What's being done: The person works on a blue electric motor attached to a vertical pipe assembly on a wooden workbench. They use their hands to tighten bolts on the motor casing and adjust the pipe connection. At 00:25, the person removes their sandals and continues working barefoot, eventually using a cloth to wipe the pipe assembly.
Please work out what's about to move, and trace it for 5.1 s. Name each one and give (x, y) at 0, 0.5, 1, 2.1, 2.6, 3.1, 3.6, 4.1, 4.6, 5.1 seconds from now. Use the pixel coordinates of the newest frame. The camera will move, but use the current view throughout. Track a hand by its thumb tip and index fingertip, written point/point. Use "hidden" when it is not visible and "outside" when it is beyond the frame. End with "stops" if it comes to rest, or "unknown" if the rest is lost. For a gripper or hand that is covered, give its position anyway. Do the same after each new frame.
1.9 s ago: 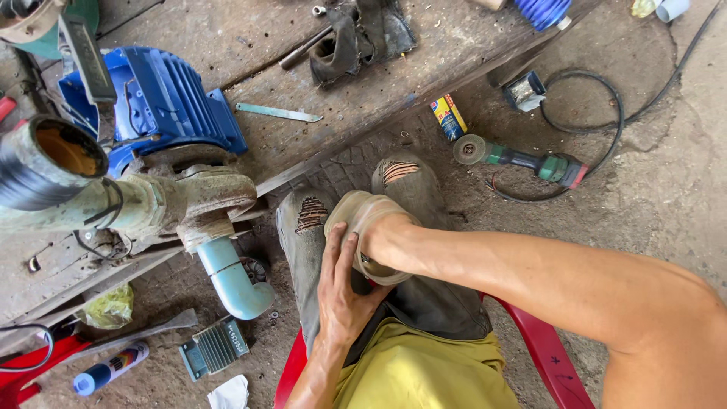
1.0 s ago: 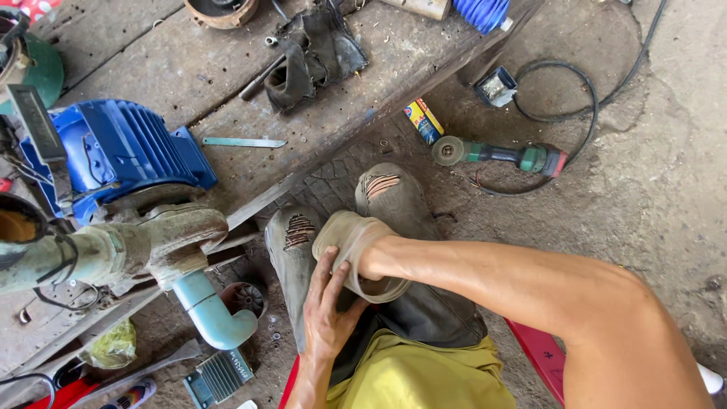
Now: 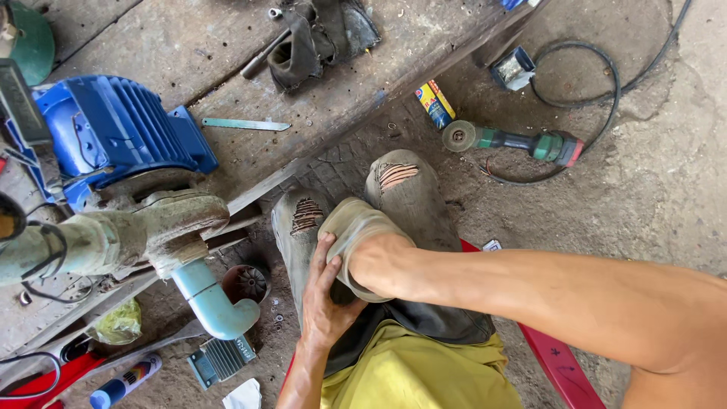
translucent plastic jar: (361, 244) (358, 250) (359, 250) (348, 232) (190, 3) (104, 17) stops
small metal bolt: hidden hidden hidden hidden hidden hidden (280, 186) (261, 246) (235, 276) (254, 282)
left hand: (373, 296)/(340, 266) (365, 294)/(341, 272) (364, 291)/(341, 271) (376, 268)/(324, 225) (259, 68)/outside (235, 59)/(177, 36) (254, 232)/(257, 219) (255, 271)/(252, 261) (251, 279)/(250, 265) (264, 304)/(256, 311)
right hand: (374, 290)/(376, 293) (387, 283)/(388, 284) (419, 278)/(419, 279) (357, 247)/(365, 240) outside (271, 43)/(287, 69) (306, 166)/(304, 167) (299, 244)/(283, 244) (249, 291)/(229, 286) (270, 281)/(235, 241)

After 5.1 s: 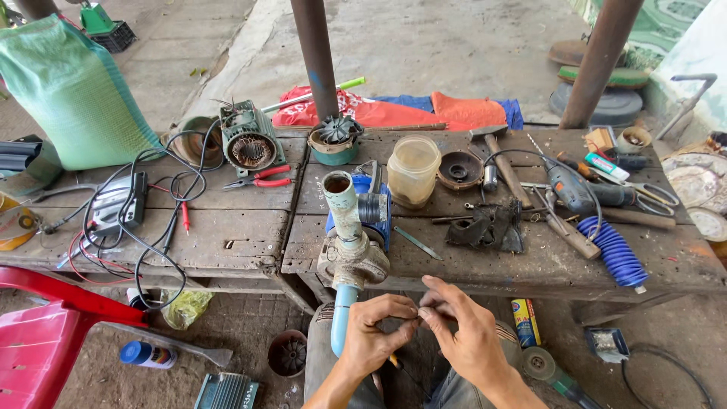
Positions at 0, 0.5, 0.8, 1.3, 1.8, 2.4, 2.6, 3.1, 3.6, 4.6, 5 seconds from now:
small metal bolt: (415, 313) (416, 324) (419, 327) (417, 332) (427, 326) (432, 332) (429, 327) hidden hidden hidden (410, 309)
left hand: (418, 326)/(415, 325) (410, 335)/(409, 335) (412, 340)/(410, 338) (415, 342)/(415, 340) (426, 350)/(421, 313) (429, 336)/(427, 331) (427, 329)/(416, 331) (421, 317)/(411, 324) (412, 308)/(404, 313) (413, 298)/(405, 305) (409, 304)/(407, 308)
right hand: (423, 319)/(429, 284) (421, 330)/(431, 330) (422, 337)/(425, 332) (427, 334)/(423, 307) (438, 331)/(445, 319) (441, 340)/(446, 329) (433, 346)/(434, 318) (418, 354)/(427, 309) (421, 340)/(418, 300) (413, 337)/(417, 304) (402, 323)/(399, 312)

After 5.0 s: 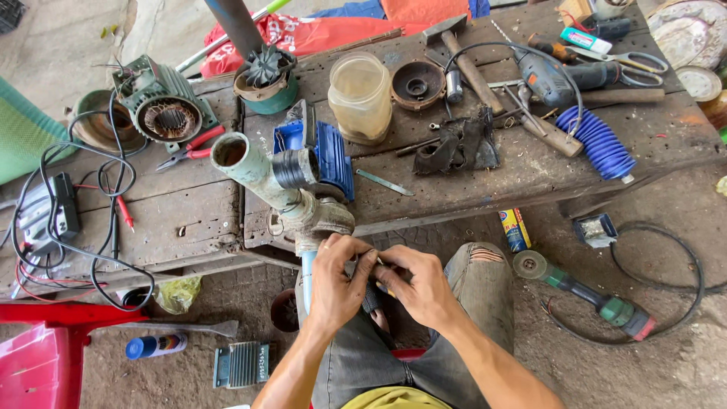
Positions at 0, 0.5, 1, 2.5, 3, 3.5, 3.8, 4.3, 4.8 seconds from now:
left hand: (375, 257)/(374, 262) (287, 244)/(277, 243) (284, 127)/(265, 88) (256, 151)/(249, 118) (262, 146)/(256, 118) (270, 141)/(264, 114) (279, 138)/(273, 111) (341, 259)/(260, 234) (356, 241)/(272, 225)
right hand: (373, 276)/(368, 266) (355, 220)/(353, 216) (341, 217)/(346, 208) (338, 212)/(353, 197) (345, 212)/(361, 188) (340, 213)/(354, 188) (344, 214)/(362, 189) (362, 146)/(370, 117) (321, 106)/(320, 96)

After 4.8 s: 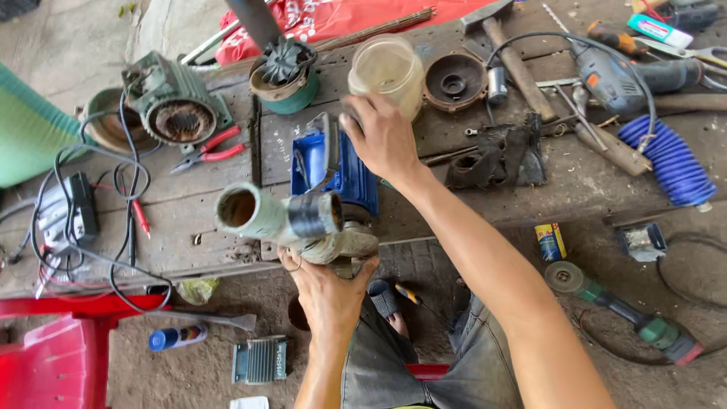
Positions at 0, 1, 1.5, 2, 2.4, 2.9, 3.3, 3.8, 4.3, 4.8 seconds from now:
blue motor pump with pipe assembly: (332, 207) (312, 204) (312, 204) (302, 210) (297, 210) (319, 204) (321, 206) stops
left hand: (380, 267)/(290, 247) (296, 234)/(269, 222) (350, 225)/(354, 228) (355, 226)/(359, 233) (356, 226)/(360, 231) (356, 230)/(359, 232) (354, 229)/(359, 233) (354, 224)/(357, 234) (354, 226)/(357, 241) (352, 224)/(358, 230)
right hand: (345, 119)/(345, 106) (420, 211)/(421, 188) (312, 200)/(296, 159) (283, 199)/(264, 128) (262, 180)/(275, 162) (278, 172)/(286, 144) (273, 175)/(286, 147) (267, 178)/(281, 149) (268, 176)/(283, 149) (260, 179)/(289, 155)

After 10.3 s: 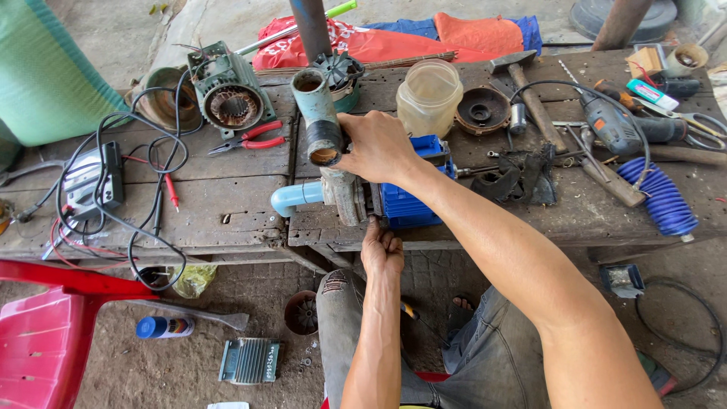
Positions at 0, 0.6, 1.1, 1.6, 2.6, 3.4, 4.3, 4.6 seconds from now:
blue motor pump with pipe assembly: (381, 193) (376, 192) (360, 181) (365, 181) (364, 183) (371, 189) stops
left hand: (376, 220)/(376, 228) (281, 191)/(291, 176) (321, 157)/(327, 118) (324, 155)/(327, 124) (320, 156)/(328, 129) (330, 158)/(325, 129) (329, 157)/(329, 142) (329, 157)/(329, 140)
right hand: (315, 157)/(345, 150) (308, 158)/(342, 148) (357, 168)/(373, 158) (378, 164)/(378, 152) (361, 153)/(355, 152) (372, 234)/(375, 234) (367, 228)/(366, 235) (367, 228)/(367, 236)

